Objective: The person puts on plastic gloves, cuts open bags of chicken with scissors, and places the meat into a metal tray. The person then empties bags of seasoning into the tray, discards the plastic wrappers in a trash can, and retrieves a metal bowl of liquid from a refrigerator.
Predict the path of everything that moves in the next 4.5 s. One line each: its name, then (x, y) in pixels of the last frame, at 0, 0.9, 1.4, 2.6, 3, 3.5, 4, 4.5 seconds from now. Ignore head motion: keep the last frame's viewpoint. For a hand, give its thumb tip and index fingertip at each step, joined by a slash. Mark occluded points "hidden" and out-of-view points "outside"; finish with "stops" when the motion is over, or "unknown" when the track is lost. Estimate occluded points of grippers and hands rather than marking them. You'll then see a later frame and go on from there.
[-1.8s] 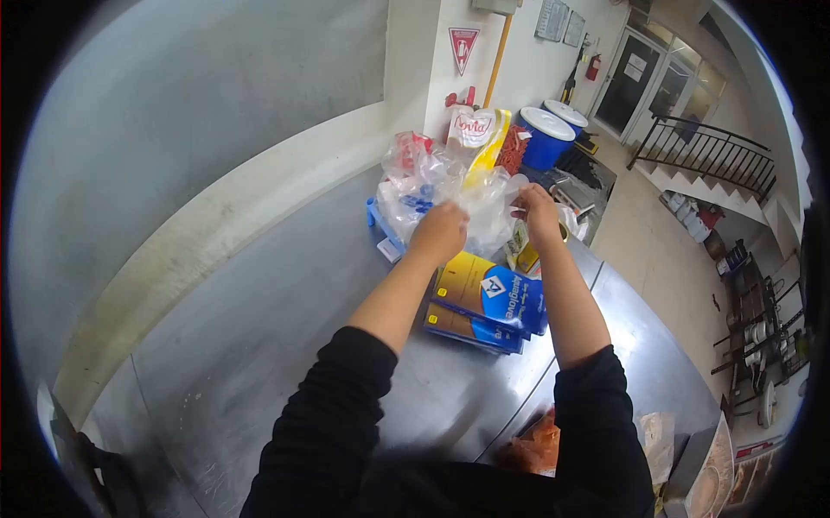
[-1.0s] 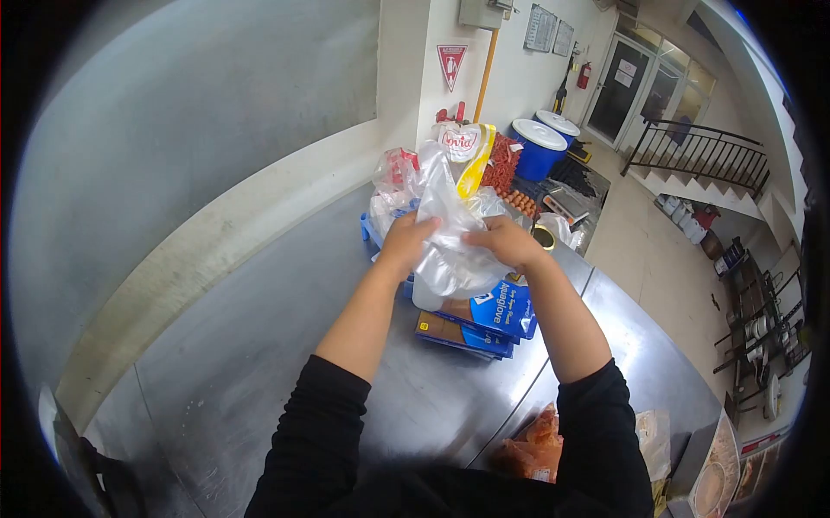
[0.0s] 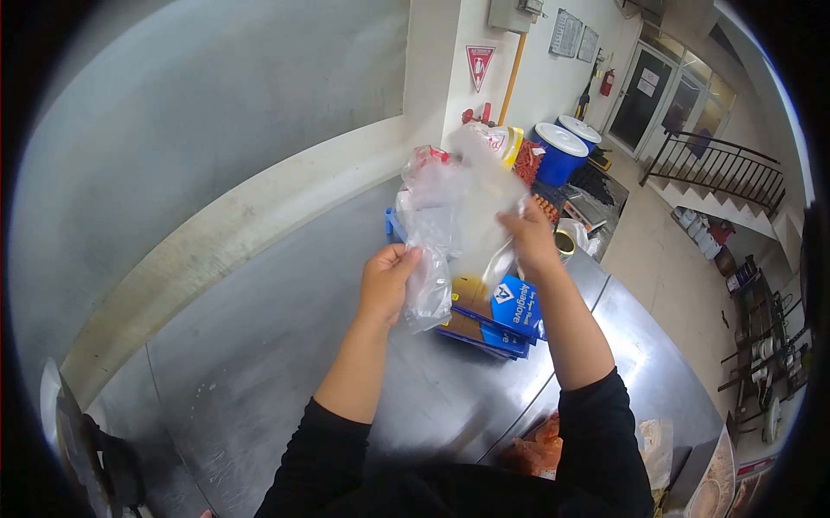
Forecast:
bunch of clear plastic gloves: (485, 207) (476, 225) (486, 216) stops
left hand: (415, 250)/(419, 252) (343, 290)/(345, 289) (334, 288)/(350, 286) unknown
right hand: (504, 213)/(507, 193) (443, 247)/(434, 241) (410, 277)/(420, 284) unknown

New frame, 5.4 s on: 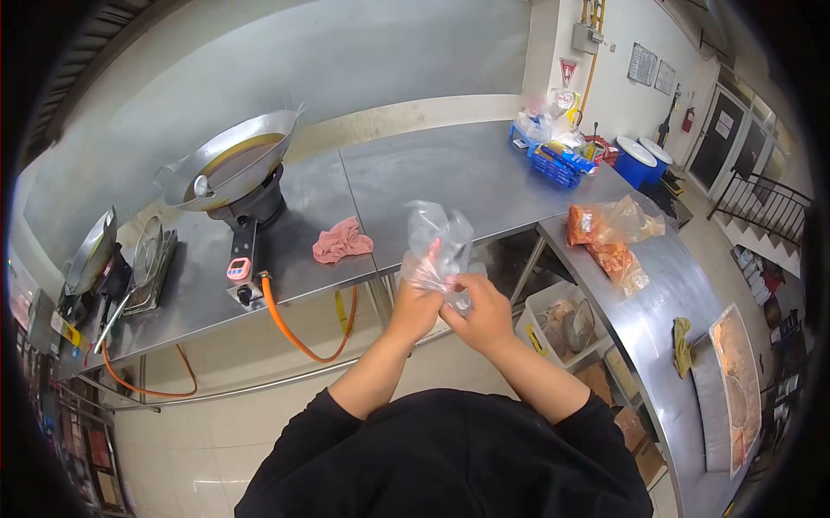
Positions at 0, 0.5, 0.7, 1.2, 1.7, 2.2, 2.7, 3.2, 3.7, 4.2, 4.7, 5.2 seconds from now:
left hand: (449, 277)/(430, 237) (409, 247)/(422, 242) (402, 249)/(420, 248) (368, 237)/(412, 216) (440, 230)/(468, 238) (500, 300)/(501, 232) (488, 269)/(480, 246) (435, 208)/(432, 186) (469, 305)/(461, 300) (534, 337)/(525, 332) (646, 372)/(650, 363) (644, 393)/(645, 387)
right hand: (445, 300)/(455, 286) (433, 301)/(440, 299) (432, 304)/(440, 304) (426, 323)/(434, 321) (452, 324)/(458, 324) (543, 267)/(552, 243) (536, 241)/(516, 254) (503, 259)/(504, 266) (482, 260)/(467, 277) (535, 314)/(531, 327) (639, 383)/(647, 382) (616, 418)/(624, 406)

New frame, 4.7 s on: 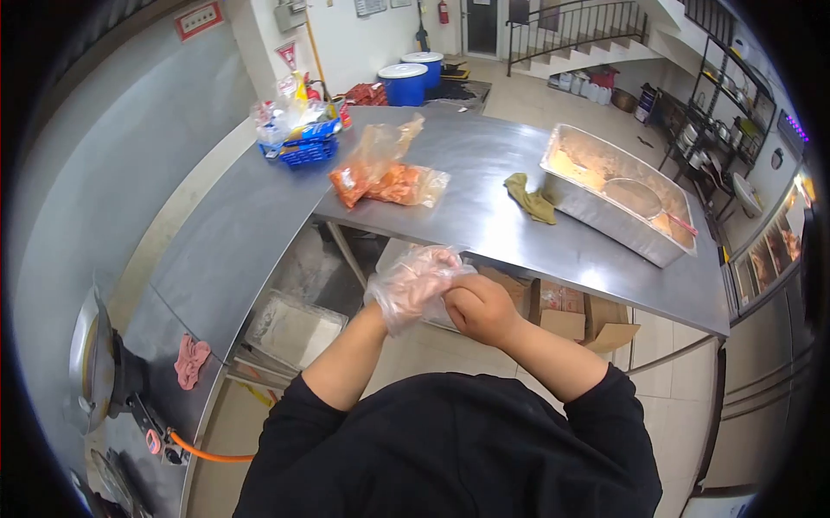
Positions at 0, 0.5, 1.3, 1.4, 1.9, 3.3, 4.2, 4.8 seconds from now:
left hand: (448, 286)/(451, 271) (494, 288)/(492, 280) (370, 346)/(364, 346) (363, 343)/(355, 344) (305, 394)/(281, 383) unknown
right hand: (448, 303)/(452, 298) (488, 330)/(487, 312) (348, 379)/(331, 359) (330, 391)/(314, 370) (253, 374)/(258, 369) unknown

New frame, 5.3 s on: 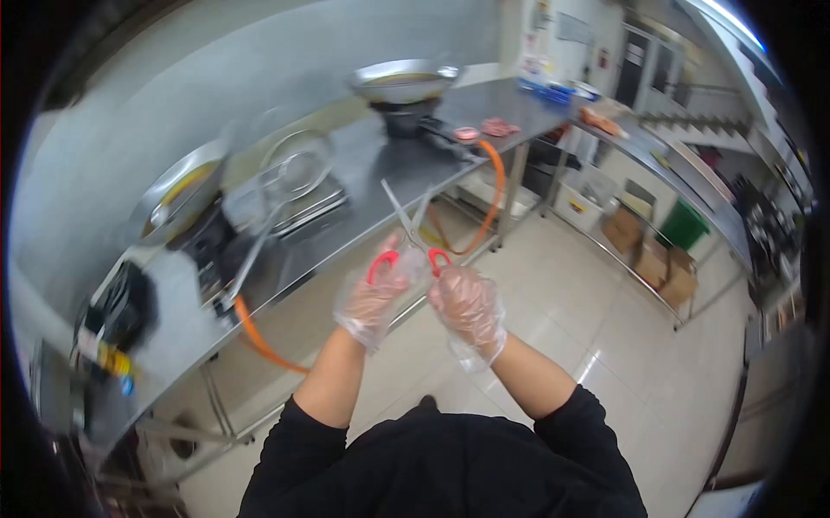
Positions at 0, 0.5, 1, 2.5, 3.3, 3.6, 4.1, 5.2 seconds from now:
red-handled scissors: (411, 243) (578, 184) (629, 173) hidden (644, 155) stops
open clear bag of chicken: (594, 119) (594, 119) (594, 119) (594, 119) (635, 118) (656, 136) (676, 159) (667, 140)
left hand: (400, 275)/(393, 239) (595, 175)/(599, 182) (638, 163)/(641, 168) (590, 107)/(581, 115) (629, 102)/(630, 105) (652, 122)/(652, 127) (675, 141)/(674, 147) (662, 123)/(668, 128)
right hand: (437, 285)/(445, 282) (597, 192)/(602, 178) (638, 161)/(639, 159) (606, 107)/(607, 107) (649, 104)/(644, 106) (664, 118)/(661, 120) (684, 144)/(683, 144) (705, 133)/(702, 132)

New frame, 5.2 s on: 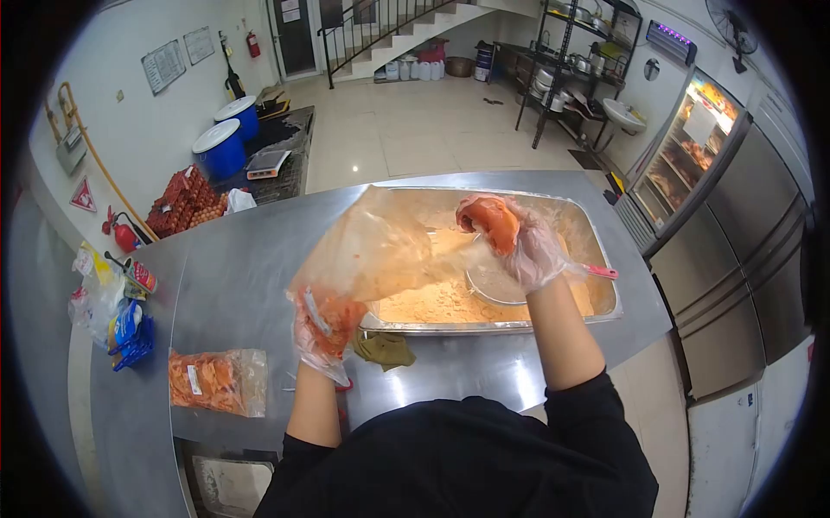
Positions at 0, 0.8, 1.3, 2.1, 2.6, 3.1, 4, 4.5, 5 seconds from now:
open clear bag of chicken: (353, 275) (276, 287) (246, 269) (282, 277) (267, 287) (273, 285) (334, 284) (308, 310) (316, 293)
raw chicken piece: (490, 220) (522, 202) (498, 243) (547, 233) (518, 244) (532, 212) hidden hidden hidden
round metal sieve with pink handle: (499, 275) (499, 275) (499, 275) (499, 275) (481, 252) (450, 263) stops
left hand: (296, 289)/(326, 277) (286, 298)/(278, 285) (262, 301)/(247, 283) (277, 297)/(277, 288) (263, 318)/(265, 308) (273, 313)/(269, 302) (302, 295)/(312, 278) (288, 296)/(289, 283) (305, 275)/(295, 269)
right hand: (509, 205)/(488, 198) (528, 210)/(523, 202) (502, 247)/(490, 238) (546, 239)/(544, 237) (519, 256)/(522, 249) (539, 219)/(535, 215) (453, 219)/(447, 208) (359, 289)/(349, 283) (352, 317)/(341, 296)

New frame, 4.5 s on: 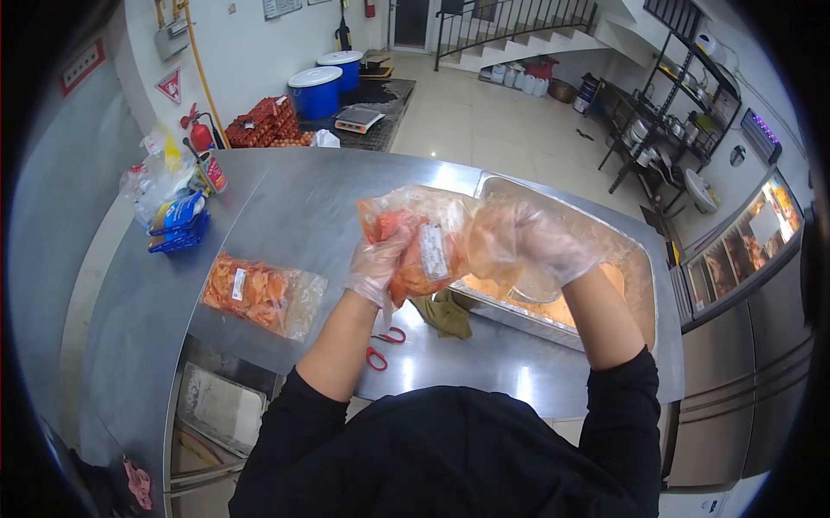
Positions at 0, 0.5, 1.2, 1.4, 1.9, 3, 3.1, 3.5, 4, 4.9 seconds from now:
open clear bag of chicken: (428, 243) (435, 233) (489, 239) (481, 241) (488, 244) (443, 209) (437, 212) (475, 229) (500, 240) (495, 258)
raw chicken piece: hidden hidden hidden hidden (531, 248) (643, 289) (638, 299) (617, 306) stops
left hand: (411, 225)/(410, 215) (427, 215)/(417, 206) (467, 204)/(476, 202) (476, 209)/(471, 200) (453, 210)/(462, 205) (408, 194)/(422, 184) (407, 199)/(416, 189) (440, 207)/(446, 199) (466, 207)/(485, 214) (489, 202)/(495, 212)
right hand: (491, 239)/(479, 232) (468, 263)/(460, 243) (534, 235)/(516, 232) (516, 263)/(507, 254) (546, 251)/(540, 249) (654, 287)/(661, 271) (651, 297)/(654, 288) (665, 254)/(661, 249) (558, 250)/(553, 235) (512, 262)/(507, 241)

